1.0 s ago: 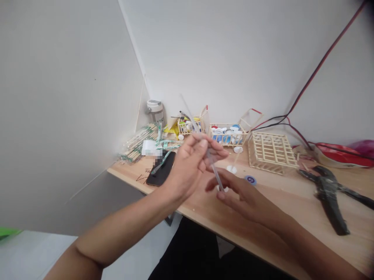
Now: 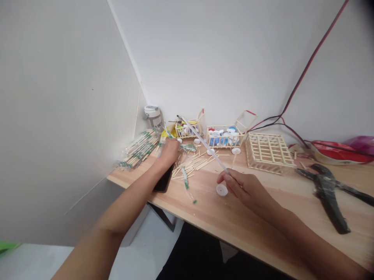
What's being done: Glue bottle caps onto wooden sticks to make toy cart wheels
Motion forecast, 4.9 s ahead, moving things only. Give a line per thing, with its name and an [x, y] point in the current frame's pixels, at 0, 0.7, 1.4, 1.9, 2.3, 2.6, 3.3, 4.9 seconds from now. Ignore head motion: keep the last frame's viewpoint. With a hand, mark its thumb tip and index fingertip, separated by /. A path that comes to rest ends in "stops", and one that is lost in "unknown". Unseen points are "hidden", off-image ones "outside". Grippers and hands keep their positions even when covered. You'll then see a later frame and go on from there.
long translucent glue stick: [206, 145] [205, 150] [202, 156] [202, 159] [201, 165] [201, 166] [202, 167] [208, 180]
small bunch of wrapped chopsticks: hidden [153, 141] [157, 150] [155, 151] [150, 157] [150, 155] [148, 156] [153, 154]
left hand: [178, 149]/[180, 150] [149, 148]/[148, 143] [157, 157]/[154, 160] [150, 162]/[150, 162] [140, 169]/[142, 168] [140, 167]/[146, 164] [138, 168]/[138, 160] [175, 167]/[172, 163]
right hand: [224, 176]/[221, 186] [223, 176]/[221, 185] [222, 179]/[222, 188] [221, 180]/[224, 189] [220, 182]/[226, 192] [219, 182]/[225, 192] [220, 182]/[224, 192] [240, 195]/[241, 198]

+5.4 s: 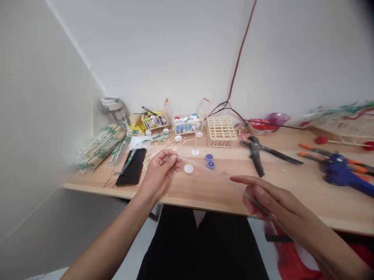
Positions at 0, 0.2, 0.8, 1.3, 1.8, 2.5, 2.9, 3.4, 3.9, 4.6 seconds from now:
long translucent glue stick: [219, 174] [258, 194] outside outside outside outside [350, 265] outside outside outside
blue hot glue gun: [342, 173] [342, 173] [342, 173] [342, 173] [363, 174] [318, 167] [281, 167] [262, 160] [267, 166] [265, 164]
left hand: [179, 157]/[177, 156] [202, 160]/[198, 160] [265, 183]/[253, 194] [279, 194]/[265, 206] [276, 195]/[265, 207] [294, 191]/[292, 174] [293, 191]/[281, 175] [275, 177]/[273, 175] [275, 182]/[273, 181] [272, 182]/[270, 179]
right hand: [251, 189]/[233, 182] [272, 199]/[250, 186] outside/[360, 209] outside outside [331, 188]/[315, 182] [290, 185]/[277, 183] outside/[317, 181] [345, 195]/[344, 199] [338, 191]/[329, 192]

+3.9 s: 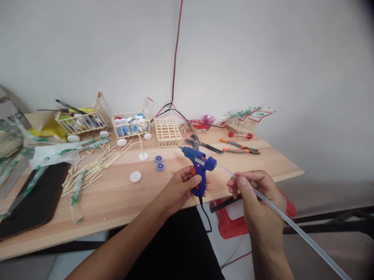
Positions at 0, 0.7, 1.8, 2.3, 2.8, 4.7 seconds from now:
long translucent glue stick: [280, 214] [278, 213] [274, 223] [267, 220] [266, 214] [233, 157]
left hand: [204, 176]/[205, 174] [203, 176]/[203, 172] [206, 186]/[204, 183] [207, 187]/[204, 183] [207, 186]/[203, 181] [210, 184]/[202, 182]
right hand: [238, 176]/[238, 179] [236, 174]/[232, 176] [226, 179]/[226, 183] [227, 181]/[224, 184] [224, 179]/[223, 185] [241, 169]/[251, 175]

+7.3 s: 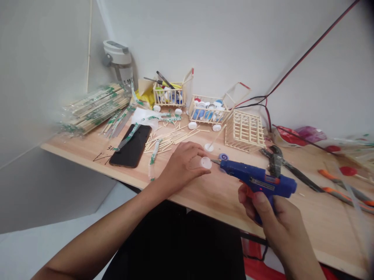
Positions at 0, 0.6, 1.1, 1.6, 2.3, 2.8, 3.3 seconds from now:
blue hot glue gun: [261, 181] [302, 180] [312, 192] [306, 192] [294, 195] [299, 198] [303, 202]
white bottle cap: [206, 163] [190, 152] [187, 152] stops
left hand: [211, 171]/[208, 158] [192, 155]/[193, 144] [226, 170]/[226, 171] [237, 170]/[233, 169] [228, 164]/[233, 159] [227, 170]/[230, 156] [226, 171]/[228, 155]
right hand: [251, 193]/[241, 197] [308, 190]/[279, 186] [319, 202]/[287, 197] [312, 205]/[280, 198] [287, 206]/[257, 203] [284, 214]/[262, 211] [283, 214]/[266, 214]

